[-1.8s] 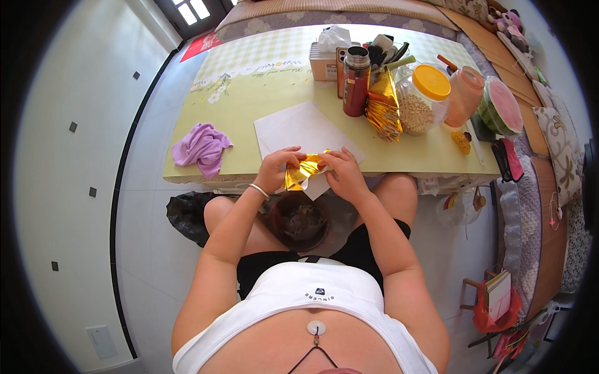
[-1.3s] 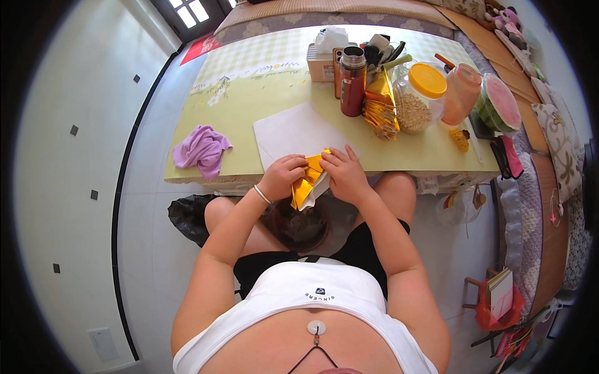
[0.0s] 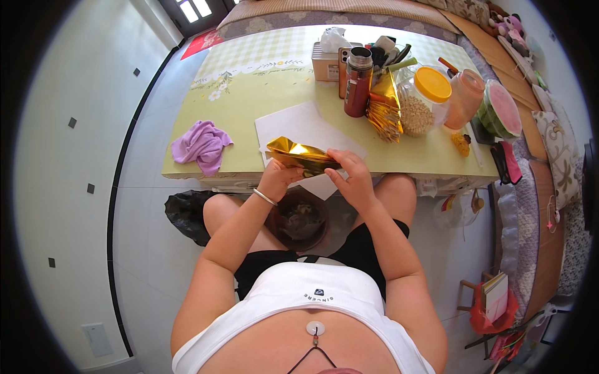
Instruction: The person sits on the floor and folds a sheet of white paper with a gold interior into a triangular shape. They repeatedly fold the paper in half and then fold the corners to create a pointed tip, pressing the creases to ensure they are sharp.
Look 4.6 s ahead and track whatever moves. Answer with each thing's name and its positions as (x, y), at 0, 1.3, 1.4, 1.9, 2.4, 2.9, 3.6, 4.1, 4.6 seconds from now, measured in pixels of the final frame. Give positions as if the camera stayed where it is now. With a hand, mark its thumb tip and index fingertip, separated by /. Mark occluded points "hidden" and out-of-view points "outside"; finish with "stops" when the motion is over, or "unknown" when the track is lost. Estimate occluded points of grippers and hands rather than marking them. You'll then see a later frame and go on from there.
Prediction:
gold foil paper sheet: (302, 157) (318, 158) (322, 158) (320, 158) (325, 152) (350, 134) (394, 86) (392, 92) (395, 88)
left hand: (299, 171)/(301, 161) (307, 132)/(309, 126) (311, 130)/(311, 124) (314, 131)/(311, 118) (317, 140)/(319, 137) (334, 128)/(339, 124) (298, 155)/(300, 151) (316, 178)/(306, 152) (314, 175)/(306, 154)
right hand: (331, 167)/(331, 152) (332, 172)/(327, 172) (334, 172)/(331, 171) (333, 174)/(329, 174) (337, 171)/(331, 171) (368, 162)/(360, 158) (391, 94)/(392, 92) (387, 107)/(398, 94) (400, 84)/(403, 77)

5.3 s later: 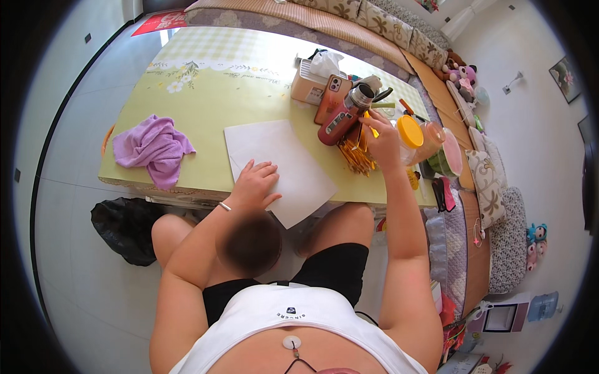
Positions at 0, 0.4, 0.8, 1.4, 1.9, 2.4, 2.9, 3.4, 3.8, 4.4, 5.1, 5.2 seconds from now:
gold foil paper sheet: (369, 129) (367, 134) (370, 138) (365, 128) (365, 128) (365, 133) (347, 137) (296, 148) (295, 153) (298, 153) (292, 159) (291, 158)
left hand: (277, 195)/(276, 177) (274, 195)/(275, 176) (267, 200)/(269, 172) (273, 204)/(272, 167) (283, 187)/(282, 160) (344, 138)/(340, 142) (320, 175)/(333, 142) (279, 161)/(280, 149) (276, 159)/(281, 151) (268, 158)/(278, 151) (264, 164)/(274, 151) (262, 167)/(272, 158)
right hand: (368, 125)/(367, 113) (374, 135)/(371, 125) (315, 190)/(308, 164) (358, 132)/(369, 122) (367, 134)/(375, 127) (366, 136)/(372, 128) (335, 159)/(345, 144) (325, 151)/(332, 143) (305, 153)/(302, 151) (303, 158)/(303, 153) (296, 162)/(295, 155) (297, 161)/(296, 155)

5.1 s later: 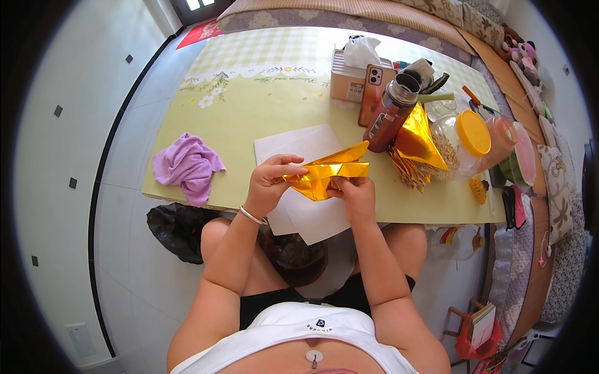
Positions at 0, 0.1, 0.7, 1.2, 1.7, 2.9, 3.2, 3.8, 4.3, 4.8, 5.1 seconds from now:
gold foil paper sheet: (325, 174) (324, 173) (326, 181) (329, 177) (330, 177) (328, 193) (335, 184) (331, 176) (332, 171) (325, 165) (323, 165)
left hand: (295, 181)/(303, 166) (294, 183)/(304, 174) (299, 194)/(312, 180) (302, 198)/(317, 180) (305, 196)/(321, 183) (301, 206)/(321, 179) (302, 200)/(311, 163) (287, 175)/(285, 166) stops
right hand: (335, 175)/(335, 167) (336, 174)/(336, 166) (335, 174)/(334, 170) (352, 169)/(360, 162) (351, 168)/(354, 155) (351, 169)/(353, 165) (367, 164)/(371, 162) (366, 166)/(372, 166) (370, 167)/(375, 167) (365, 169)/(372, 168) (363, 170)/(370, 169)

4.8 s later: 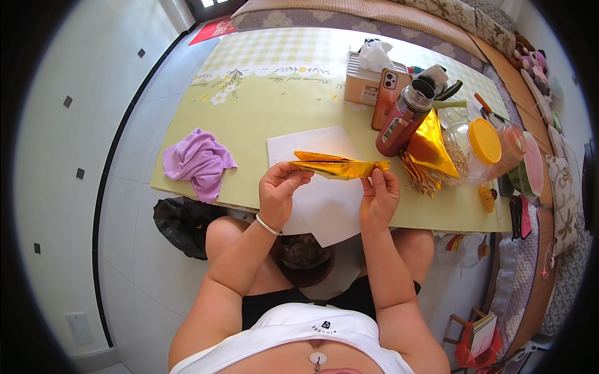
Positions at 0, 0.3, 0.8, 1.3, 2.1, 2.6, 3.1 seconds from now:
left hand: (298, 173)/(298, 165) (298, 174)/(296, 167) (294, 172)/(290, 165) (297, 173)/(289, 148) (293, 168)/(289, 156) (293, 171)/(288, 163) (293, 170)/(289, 163)
right hand: (377, 173)/(383, 172) (375, 174)/(381, 173) (373, 174)/(378, 172) (373, 174)/(378, 172) (372, 174)/(379, 172) (372, 174)/(378, 171) (369, 171)/(372, 160)

